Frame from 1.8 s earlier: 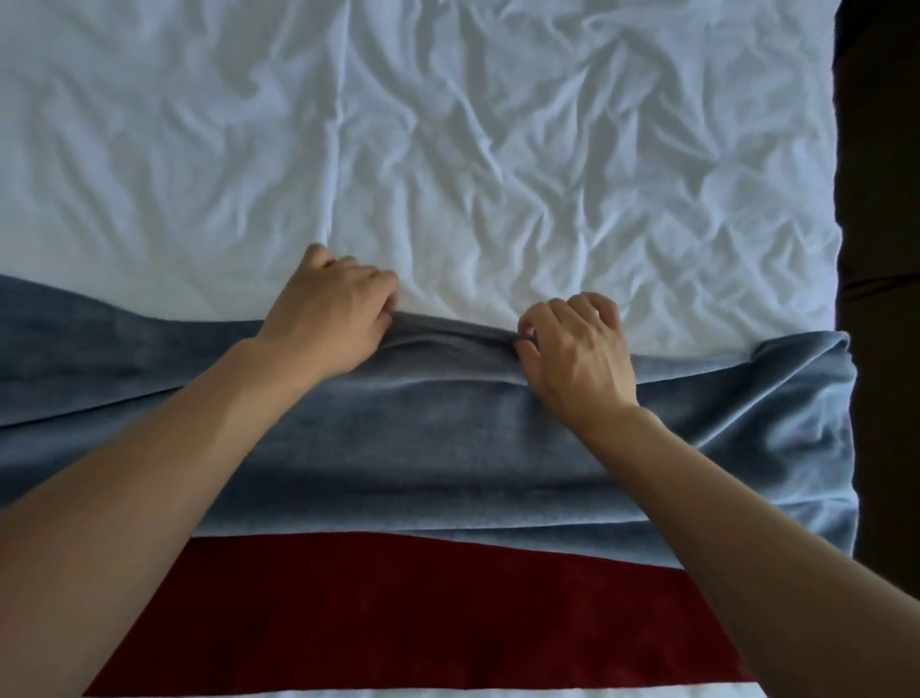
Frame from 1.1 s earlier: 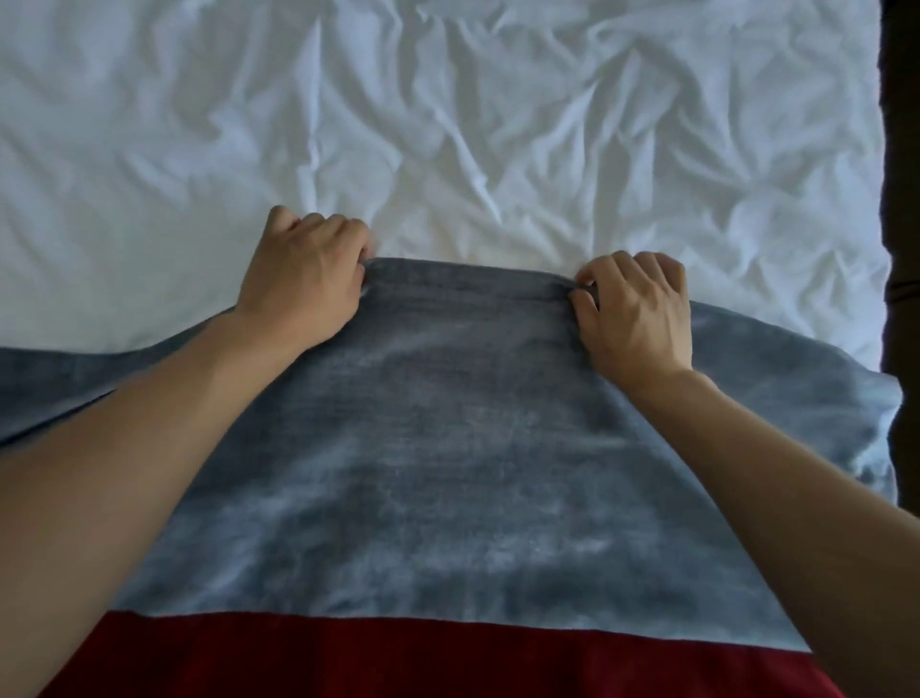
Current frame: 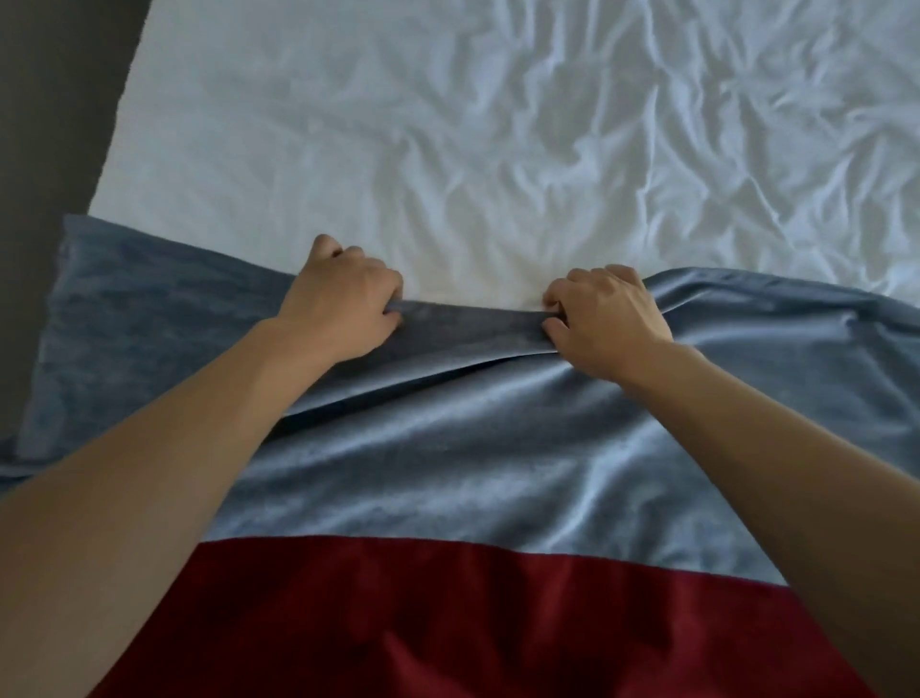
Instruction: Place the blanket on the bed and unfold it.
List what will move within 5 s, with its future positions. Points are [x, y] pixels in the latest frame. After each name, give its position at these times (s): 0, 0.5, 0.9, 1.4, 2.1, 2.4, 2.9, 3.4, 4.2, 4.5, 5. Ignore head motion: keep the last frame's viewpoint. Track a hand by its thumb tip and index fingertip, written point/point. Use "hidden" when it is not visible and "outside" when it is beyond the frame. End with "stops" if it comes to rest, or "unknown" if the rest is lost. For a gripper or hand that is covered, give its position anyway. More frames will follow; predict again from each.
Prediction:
blue-grey blanket with red stripe: [503, 482] [467, 444] [455, 403] [397, 404] [252, 404] [191, 381] [209, 377] [236, 345] [187, 402] [187, 402] [492, 402]
left hand: [397, 301]/[387, 303] [357, 226]/[345, 231] [365, 181]/[354, 188] [196, 210]/[195, 185] [92, 197]/[103, 200] [51, 177]/[67, 181] [101, 173]/[120, 163] [116, 104]/[131, 108] [55, 283]/[54, 245] [185, 248]/[193, 207] [451, 192]/[448, 184]
right hand: [551, 312]/[553, 309] [506, 263]/[509, 263] [507, 221]/[514, 220] [367, 197]/[361, 183] [167, 205]/[178, 211] [117, 180]/[138, 189] [134, 165]/[149, 170] [193, 124]/[206, 132] [118, 230]/[110, 190] [322, 224]/[334, 188] [612, 242]/[615, 239]

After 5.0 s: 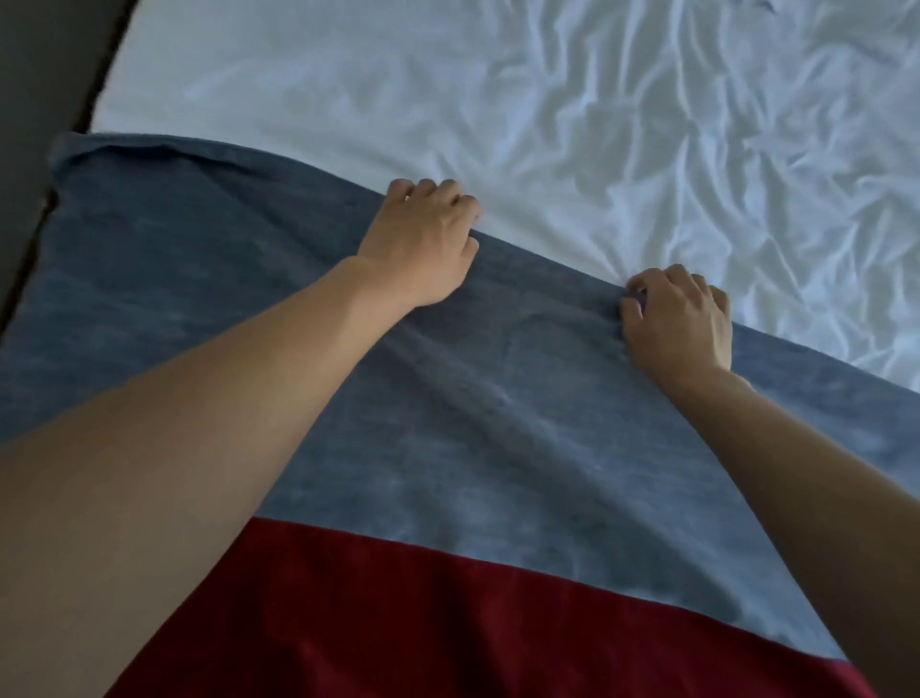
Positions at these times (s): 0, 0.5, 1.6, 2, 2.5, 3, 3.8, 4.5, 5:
blue-grey blanket with red stripe: [517, 468] [603, 465] [822, 540] outside outside outside outside outside outside
left hand: [480, 236]/[475, 226] [584, 253]/[582, 242] [899, 391]/[881, 379] outside outside outside outside outside outside
right hand: [642, 299]/[642, 293] [701, 292]/[699, 286] outside outside outside outside outside outside outside

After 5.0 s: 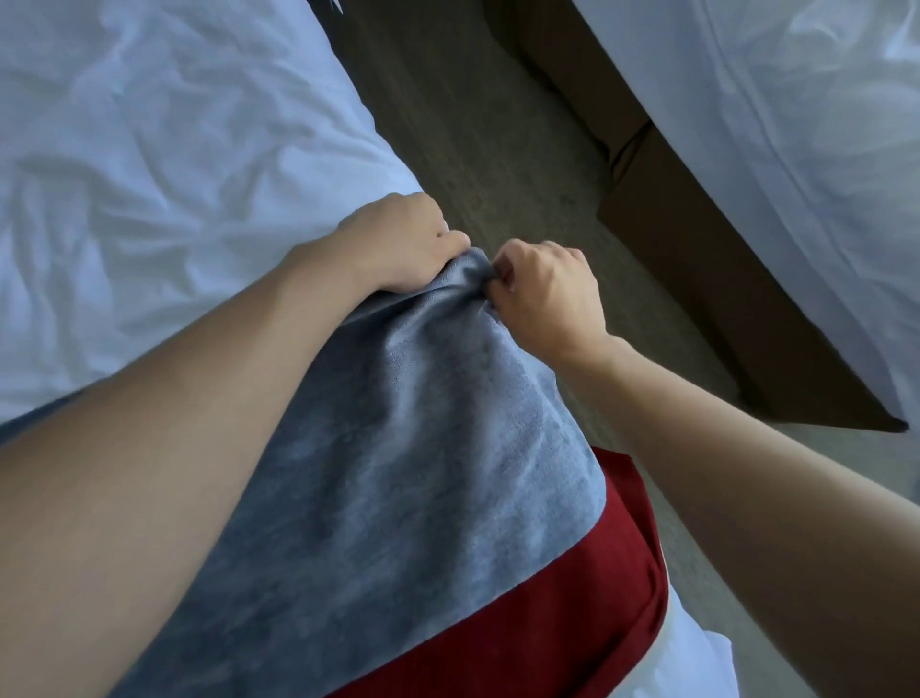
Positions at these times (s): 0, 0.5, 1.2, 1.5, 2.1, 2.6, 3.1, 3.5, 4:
blue-grey blanket with red stripe: [331, 540] [359, 539] [368, 519] [343, 518] [132, 612] outside outside outside outside
left hand: [462, 231]/[424, 263] [484, 269]/[467, 271] [497, 211]/[490, 221] [437, 215]/[433, 211] [430, 451]/[426, 436] outside outside outside outside
right hand: [501, 281]/[503, 275] [512, 323]/[519, 327] [520, 305]/[521, 309] [478, 307]/[477, 296] [491, 469]/[493, 474] outside/[601, 696] [684, 681]/[668, 673] [707, 667]/[701, 664] outside

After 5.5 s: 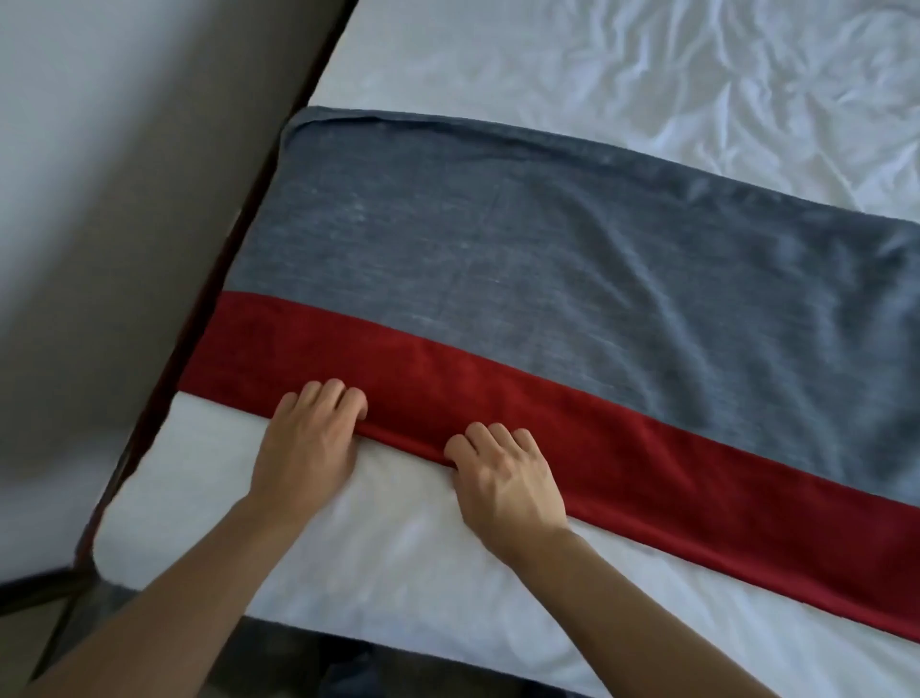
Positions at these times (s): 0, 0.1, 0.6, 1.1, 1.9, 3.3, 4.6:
blue-grey blanket with red stripe: [604, 338] [578, 334] [421, 293] [444, 306] [647, 358] [722, 392] [634, 349]
left hand: [334, 439]/[352, 425] [293, 421]/[316, 406] [203, 391]/[208, 374] [235, 416]/[234, 406] [541, 529]/[572, 528] [770, 598]/[800, 611] [510, 399]/[501, 342]
right hand: [476, 469]/[464, 468] [435, 454]/[421, 456] [281, 407]/[262, 410] [278, 420]/[268, 427] [705, 566]/[685, 552] outside [682, 435]/[717, 395]

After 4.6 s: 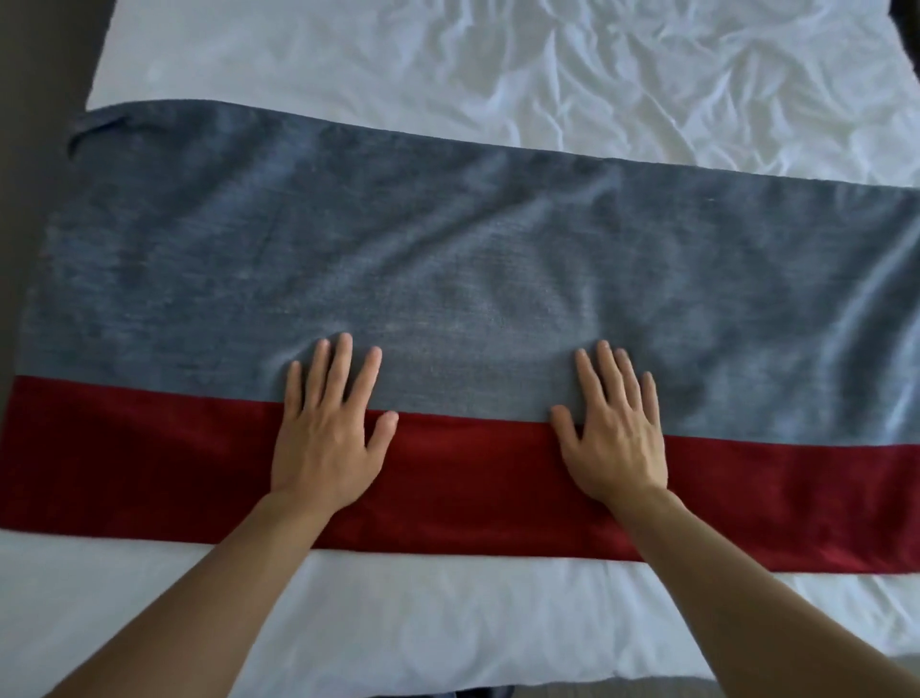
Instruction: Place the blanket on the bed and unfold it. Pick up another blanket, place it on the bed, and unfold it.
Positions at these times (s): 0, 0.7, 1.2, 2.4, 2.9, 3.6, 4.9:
left hand: [385, 409]/[365, 349] [459, 272]/[453, 226] [428, 322]/[406, 270] unknown
right hand: [560, 404]/[588, 355] [553, 281]/[590, 242] [555, 309]/[568, 281] unknown

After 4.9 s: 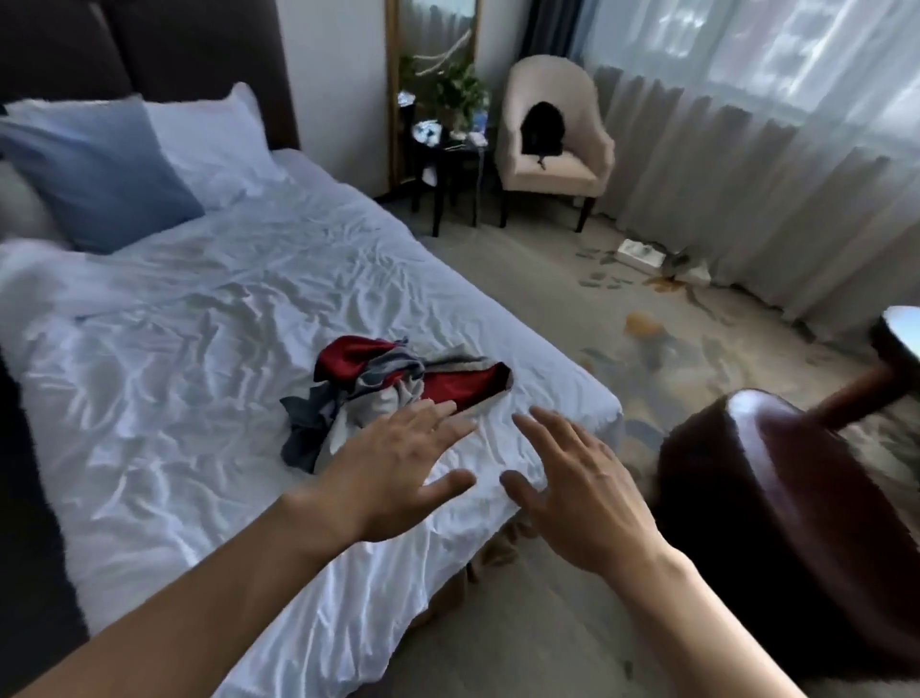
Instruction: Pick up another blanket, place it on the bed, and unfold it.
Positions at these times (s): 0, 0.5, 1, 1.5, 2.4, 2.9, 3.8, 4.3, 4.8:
blue-grey and red blanket with pale backing: [381, 386] [381, 386] [381, 386] [376, 383] [329, 414] [310, 429] [296, 459] [279, 463] [293, 455]
left hand: [469, 457]/[471, 398] [363, 370]/[351, 347] [343, 391]/[330, 377] [312, 419]/[316, 406] [211, 481]/[215, 481] [176, 477]/[174, 475] [141, 467]/[143, 470] [162, 494]/[163, 501] [192, 511]/[186, 513]
right hand: [500, 460]/[511, 398] [396, 363]/[392, 336] [356, 377]/[346, 366] [353, 393]/[355, 391] [249, 447]/[236, 445] [231, 434]/[229, 440] [185, 430]/[184, 427] [142, 434]/[146, 436] [193, 476]/[184, 478]

